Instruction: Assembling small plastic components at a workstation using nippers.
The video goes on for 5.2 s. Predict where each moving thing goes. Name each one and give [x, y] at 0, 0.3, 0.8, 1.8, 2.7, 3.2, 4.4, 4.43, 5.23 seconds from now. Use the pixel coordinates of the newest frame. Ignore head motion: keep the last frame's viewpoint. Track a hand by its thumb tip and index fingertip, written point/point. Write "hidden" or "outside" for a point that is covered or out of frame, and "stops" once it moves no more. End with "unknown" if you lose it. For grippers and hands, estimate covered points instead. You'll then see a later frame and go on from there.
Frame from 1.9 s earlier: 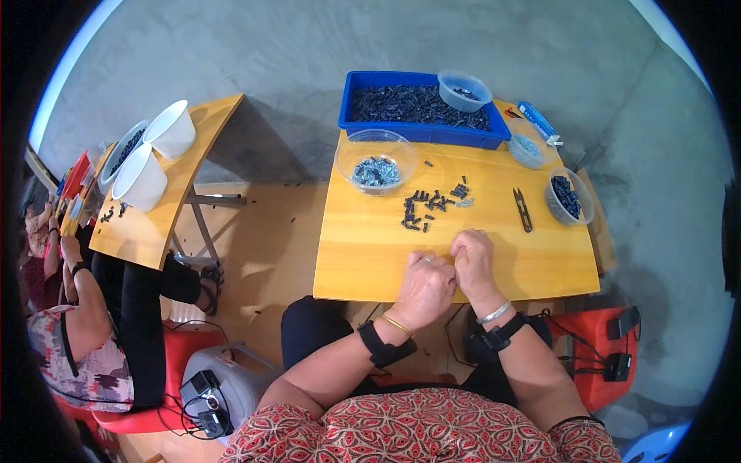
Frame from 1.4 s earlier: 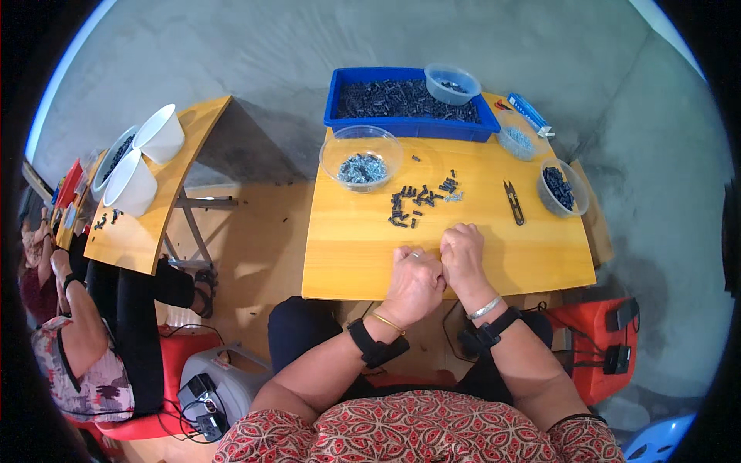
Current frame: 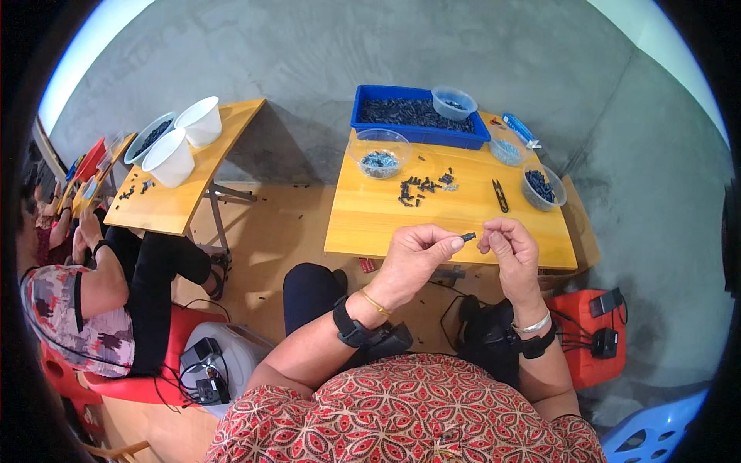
tiny pale blue insert: hidden hidden hidden hidden [451, 192] [465, 201] hidden hidden [450, 215]
left hand: [458, 242]/[460, 246] [454, 253]/[456, 259] [443, 226]/[447, 233] [441, 228]/[448, 233] [433, 224]/[439, 226] [432, 224]/[440, 225] [428, 219]/[436, 219] [428, 219]/[436, 219] [424, 217]/[431, 211]
right hand: [489, 236]/[486, 229] [477, 245]/[476, 239] [515, 172]/[517, 166] [464, 181]/[464, 179] [457, 195]/[459, 191] [472, 202]/[473, 199] [491, 232]/[490, 227] [490, 232]/[489, 227] [453, 216]/[450, 211]

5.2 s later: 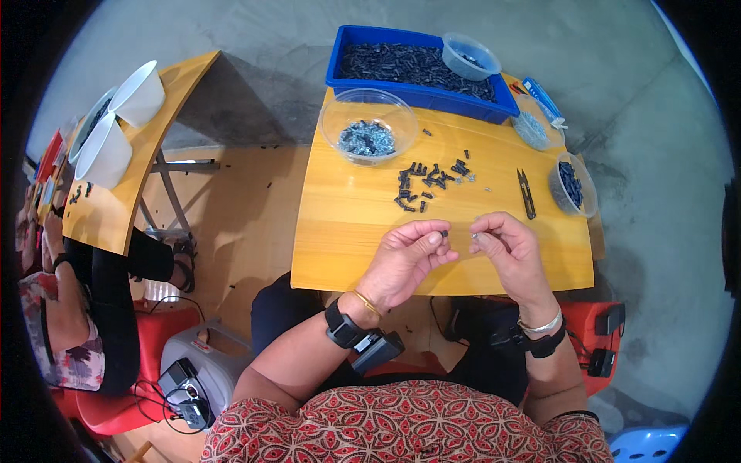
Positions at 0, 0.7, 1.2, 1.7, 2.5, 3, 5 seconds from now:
small black plastic sleeve: [443, 234] [447, 241] [448, 241] [455, 246] hidden hidden [442, 225]
tiny pale blue insert: [475, 236] [457, 241] [464, 243] [472, 244] [482, 235] [457, 258] hidden
left hand: [436, 235]/[446, 224] [448, 246]/[453, 235] [444, 242]/[453, 230] [454, 252]/[457, 239] [456, 264]/[460, 256] [436, 242]/[439, 230] [393, 197]/[393, 193]
right hand: [478, 239]/[474, 231] [461, 241]/[459, 235] [468, 242]/[466, 236] [477, 243]/[476, 236] [484, 235]/[483, 230] [459, 258]/[459, 253] unknown

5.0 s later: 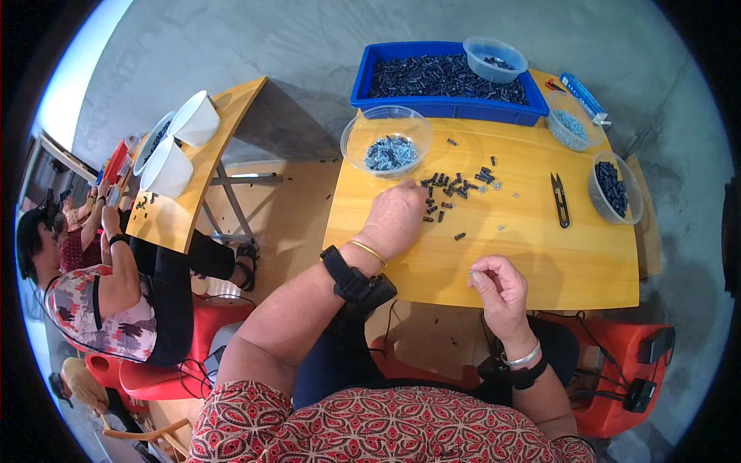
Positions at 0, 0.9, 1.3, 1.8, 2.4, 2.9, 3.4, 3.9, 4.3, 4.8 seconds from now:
tiny pale blue insert: hidden [475, 269] [474, 270] [473, 271] [489, 265] [486, 267] [482, 270] [488, 286] [496, 304] [468, 327]
small black plastic housing: hidden hidden hidden hidden hidden hidden hidden [478, 249] [461, 296] [458, 320]
left hand: [420, 208]/[420, 204] [427, 222]/[435, 224] [431, 238]/[429, 236] [425, 206]/[421, 204] [439, 208]/[437, 204] [473, 179]/[467, 176] [471, 178]/[466, 175] [473, 255]/[475, 253] [456, 305]/[457, 296] [458, 329]/[464, 316]

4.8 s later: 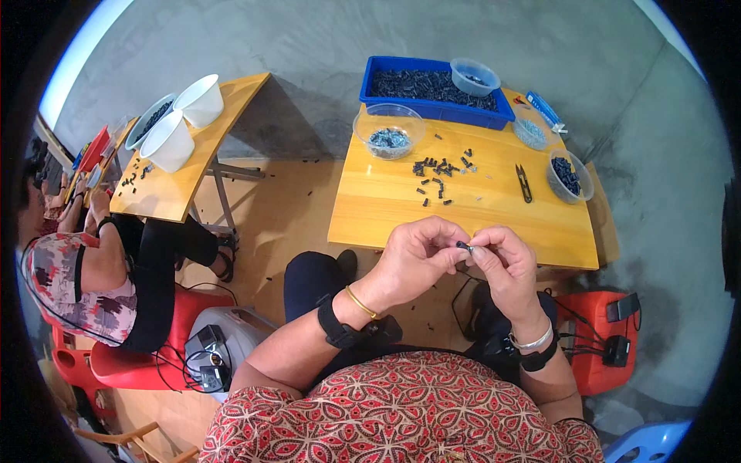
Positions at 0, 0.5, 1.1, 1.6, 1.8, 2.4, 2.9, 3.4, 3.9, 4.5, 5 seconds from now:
small black plastic sleeve: [447, 203] [447, 203] [447, 203] [447, 203] [447, 203] [447, 203] [447, 203] [446, 203] [454, 213] [463, 255] [462, 254]
tiny pale blue insert: [471, 248] [488, 251] [476, 255] hidden hidden hidden hidden hidden hidden hidden hidden
small black plastic housing: [462, 245] [466, 247] [467, 255] [469, 260] [472, 260] [463, 250] [454, 245] [431, 232] [431, 236] [453, 255] [454, 252]
left hand: [463, 253]/[466, 242] [463, 252]/[474, 246] [458, 253]/[469, 251] [463, 257]/[471, 257] [463, 256]/[472, 257] [456, 245]/[467, 250] [450, 242]/[455, 251] [426, 233]/[432, 232] [423, 236]/[432, 233] [443, 256]/[456, 252] [445, 255]/[455, 250]
right hand: [476, 250]/[475, 245] [493, 251]/[494, 248] [482, 252]/[483, 249] [483, 257]/[480, 257] [483, 258]/[478, 256] [483, 273]/[472, 239] [465, 257]/[458, 239] [453, 207]/[457, 200] [460, 215]/[460, 210] [472, 252]/[471, 250] [472, 249]/[469, 249]

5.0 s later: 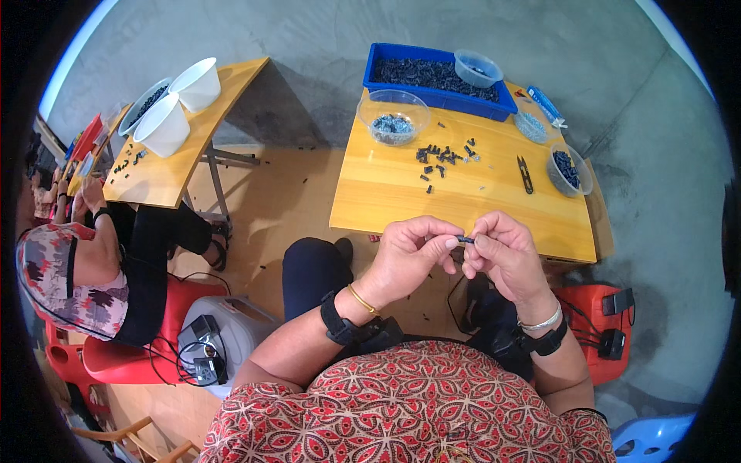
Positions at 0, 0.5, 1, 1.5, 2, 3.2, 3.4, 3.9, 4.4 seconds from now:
small black plastic sleeve: [470, 240] [463, 240] [451, 238] [455, 226] [459, 223] hidden hidden hidden [453, 204]
small black plastic housing: [461, 238] [460, 241] [448, 239] [452, 225] [457, 223] hidden hidden hidden [451, 206]
left hand: [452, 242]/[461, 237] [454, 243]/[463, 238] [442, 239]/[448, 237] [452, 231]/[457, 225] [453, 226]/[454, 223] [448, 237]/[447, 238] [446, 237]/[445, 238] [447, 236]/[445, 237] [459, 212]/[453, 219]
right hand: [480, 235]/[476, 235] [475, 234]/[471, 232] [472, 237]/[464, 229] [459, 234]/[460, 232] [467, 227]/[466, 223] [456, 205]/[452, 207] [452, 206]/[452, 210] [451, 207]/[451, 212] [476, 211]/[475, 204]

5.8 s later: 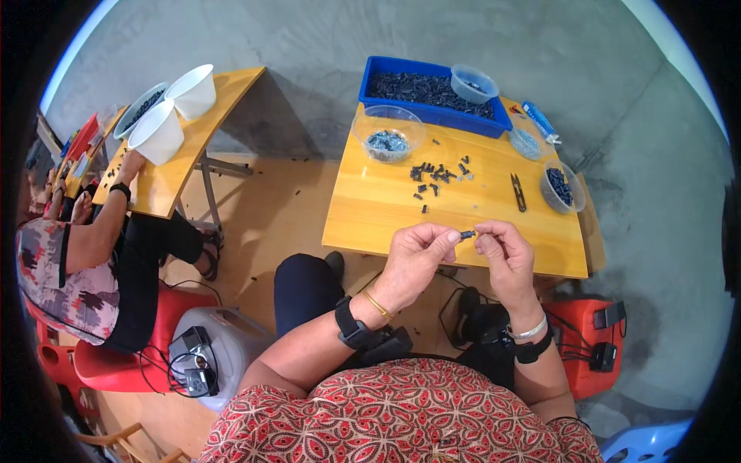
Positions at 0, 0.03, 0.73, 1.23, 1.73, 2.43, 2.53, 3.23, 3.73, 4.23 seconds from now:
black thread nippers: [518, 193] [518, 193] [515, 190] [517, 201] [532, 251] [504, 267] [503, 266] [483, 266] [477, 239] [464, 242]
small black plastic sleeve: [468, 234] [468, 234] [453, 235] [454, 228] [466, 227] [478, 240] [476, 237] [468, 242] [465, 215] hidden
small black plastic housing: [464, 235] [464, 235] [452, 236] [452, 229] [465, 230] [477, 241] [475, 239] [467, 243] [463, 216] hidden
left hand: [454, 234]/[459, 239] [454, 234]/[459, 239] [449, 238]/[453, 241] [447, 231]/[452, 232] [453, 230]/[468, 235] [465, 243]/[477, 237] [466, 246]/[475, 238] [466, 252]/[474, 248] [455, 226]/[455, 223] [441, 238]/[445, 230]
right hand: [484, 236]/[480, 230] [483, 236]/[479, 230] [517, 200]/[519, 201] [520, 206]/[524, 199] [527, 257]/[519, 243] [503, 277]/[497, 247] [503, 277]/[497, 246] [492, 275]/[484, 234] [476, 250]/[477, 209] [457, 253]/[456, 219]

